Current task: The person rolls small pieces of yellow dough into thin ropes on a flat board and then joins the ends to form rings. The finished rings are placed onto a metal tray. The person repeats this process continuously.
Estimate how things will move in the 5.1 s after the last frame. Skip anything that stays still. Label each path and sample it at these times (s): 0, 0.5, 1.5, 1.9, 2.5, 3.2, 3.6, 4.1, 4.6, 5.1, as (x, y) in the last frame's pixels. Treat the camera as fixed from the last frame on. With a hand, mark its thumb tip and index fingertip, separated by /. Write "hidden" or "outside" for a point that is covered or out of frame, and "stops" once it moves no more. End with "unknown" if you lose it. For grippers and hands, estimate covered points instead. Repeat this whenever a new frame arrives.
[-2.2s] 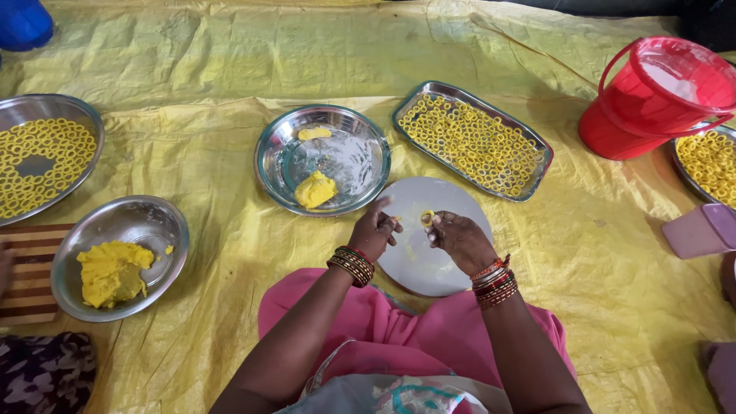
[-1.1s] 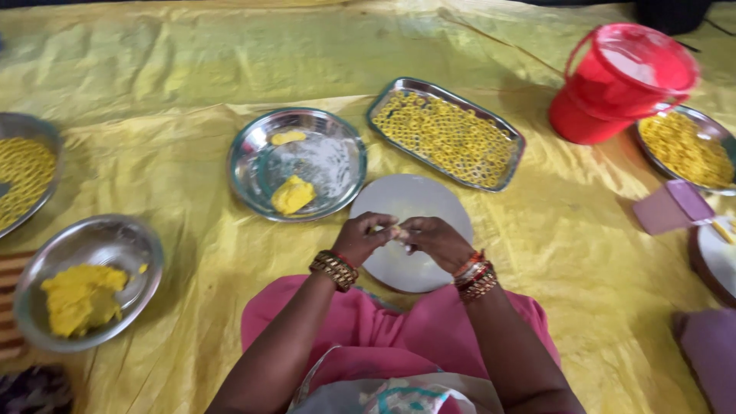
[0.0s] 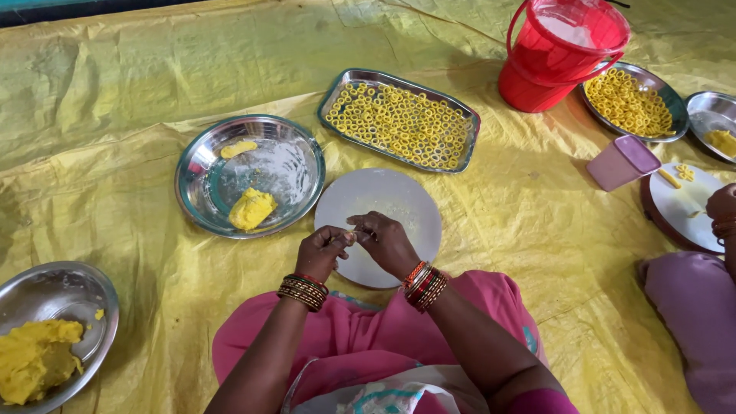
left hand: (350, 236)/(349, 241) (344, 243)/(348, 246) (336, 249)/(341, 249) (350, 248)/(357, 242) (349, 232)/(350, 220) (342, 229)/(344, 224) (342, 235)/(343, 228) (344, 239)/(349, 230) (352, 240)/(353, 233) (352, 233)/(344, 239)
right hand: (353, 236)/(351, 224) (354, 242)/(356, 233) (452, 154)/(450, 152) (436, 184)/(428, 180) (361, 230)/(360, 223) (360, 245)/(358, 238) (366, 247)/(360, 242) (375, 225)/(366, 228) (359, 235)/(354, 221) (350, 240)/(356, 230)

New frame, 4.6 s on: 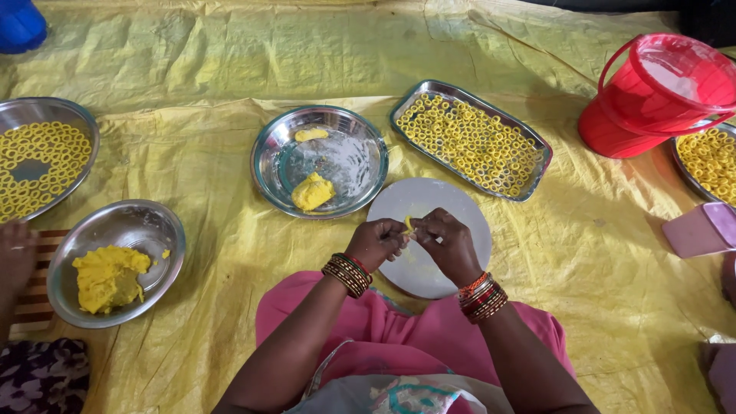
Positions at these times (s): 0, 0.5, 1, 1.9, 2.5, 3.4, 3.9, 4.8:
left hand: (406, 239)/(407, 233) (408, 231)/(398, 236) (394, 219)/(394, 232) (410, 237)/(408, 231) (407, 229)/(408, 221) (405, 227)/(406, 229) (405, 235)/(407, 220) (402, 228)/(401, 217)
right hand: (415, 234)/(413, 221) (407, 237)/(414, 229) (415, 240)/(418, 238) (423, 240)/(419, 232) (420, 229)/(417, 237) (426, 224)/(419, 221) (425, 227)/(424, 222) (427, 226)/(417, 223)

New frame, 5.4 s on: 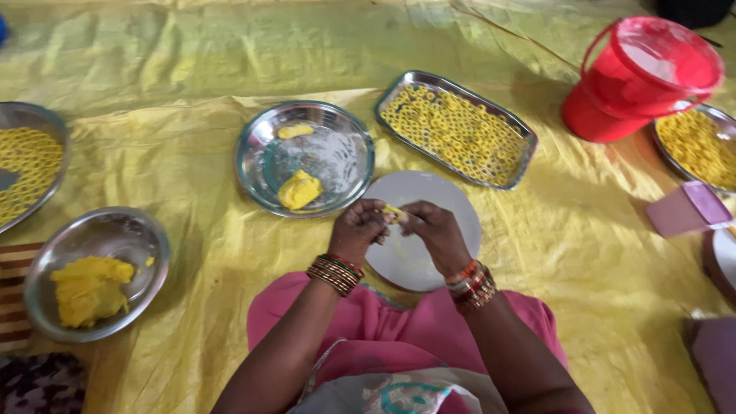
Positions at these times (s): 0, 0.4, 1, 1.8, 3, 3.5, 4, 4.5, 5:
small yellow dough piece: (392, 213) (379, 199) (372, 192) (384, 199) (380, 212) (381, 215) stops
left hand: (386, 217)/(382, 207) (371, 206)/(371, 198) (367, 194)/(365, 194) (374, 197)/(375, 201) (379, 205)/(378, 209) (379, 207)/(379, 212) (376, 210)/(378, 212) stops
right hand: (405, 216)/(400, 212) (391, 199)/(389, 196) (380, 191)/(379, 191) (394, 204)/(393, 189) (388, 214)/(388, 204) (390, 214)/(392, 209) (400, 206)/(390, 206) (392, 217)/(392, 219) (400, 209)/(396, 214)

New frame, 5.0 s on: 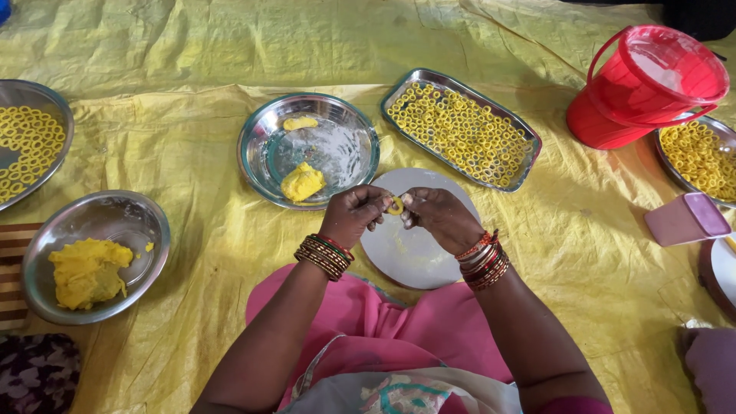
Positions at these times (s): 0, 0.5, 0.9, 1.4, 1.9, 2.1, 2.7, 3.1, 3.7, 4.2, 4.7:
small yellow dough piece: (394, 206) (395, 202) (394, 205) (395, 204) (397, 204) (396, 207) (394, 209) (392, 212) (390, 211) (405, 222) (414, 253)
left hand: (387, 202)/(388, 199) (389, 204)/(389, 198) (387, 205)/(385, 203) (378, 194)/(388, 203) (383, 200)/(391, 206) (385, 203)/(389, 208) (386, 206)/(391, 212) (385, 204)/(385, 218) (384, 208)/(387, 216) (359, 211)/(367, 217) (271, 172)/(291, 173)
right hand: (409, 198)/(405, 203) (409, 194)/(403, 204) (403, 202)/(397, 199) (399, 206)/(397, 195) (401, 205)/(397, 194) (400, 212)/(396, 192) (401, 210)/(395, 193) (398, 214)/(397, 205) (401, 209)/(395, 200) (408, 223)/(406, 218) (422, 253)/(417, 250)

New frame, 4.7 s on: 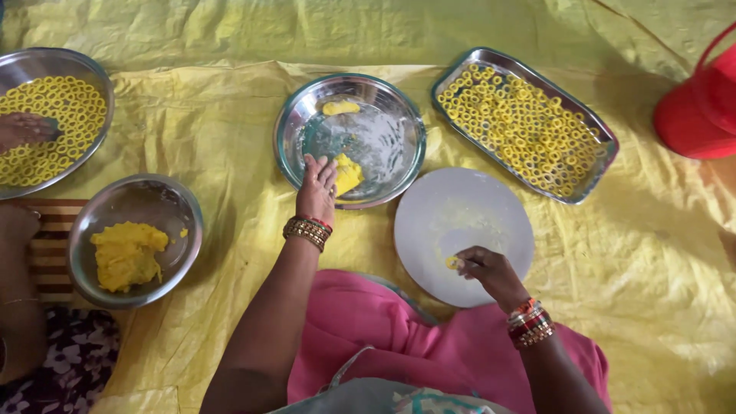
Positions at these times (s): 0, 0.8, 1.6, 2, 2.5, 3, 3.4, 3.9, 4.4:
left hand: (305, 162)/(326, 159) (331, 164)/(323, 145) (331, 150)/(322, 125) (348, 138)/(337, 126) (420, 186)/(415, 165) (418, 255)/(427, 201) (420, 254)/(425, 198) (422, 253)/(426, 197) (433, 256)/(435, 196)
right hand: (462, 265)/(456, 259) (548, 145)/(542, 138) (385, 137)/(383, 135) (467, 199)/(467, 197) (466, 254)/(461, 242) (486, 239)/(473, 221) (472, 259)/(469, 243) (472, 234)/(518, 203) (493, 228)/(541, 196)

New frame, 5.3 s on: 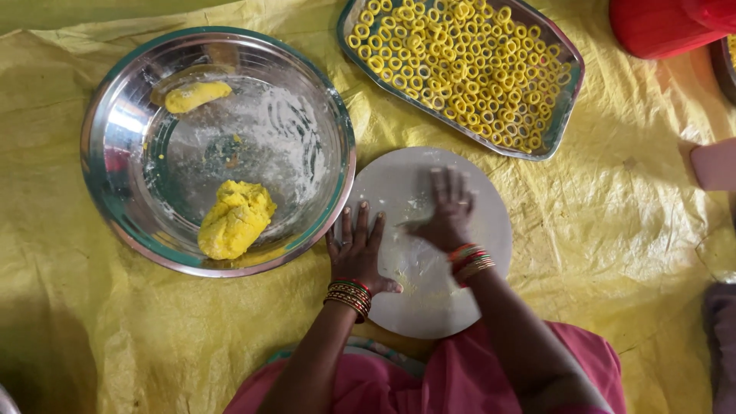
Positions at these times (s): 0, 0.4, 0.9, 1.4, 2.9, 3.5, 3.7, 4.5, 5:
left hand: (398, 295)/(381, 213) (398, 294)/(380, 214) (396, 282)/(379, 214) (398, 280)/(380, 215) (403, 296)/(378, 236) (421, 297)/(389, 239) (416, 247)/(386, 209) (388, 278)/(370, 233) (398, 269)/(378, 226)
right hand: (404, 234)/(438, 173) (414, 234)/(449, 181) (446, 257)/(476, 199) (468, 256)/(476, 191) (454, 216)/(468, 188) stops

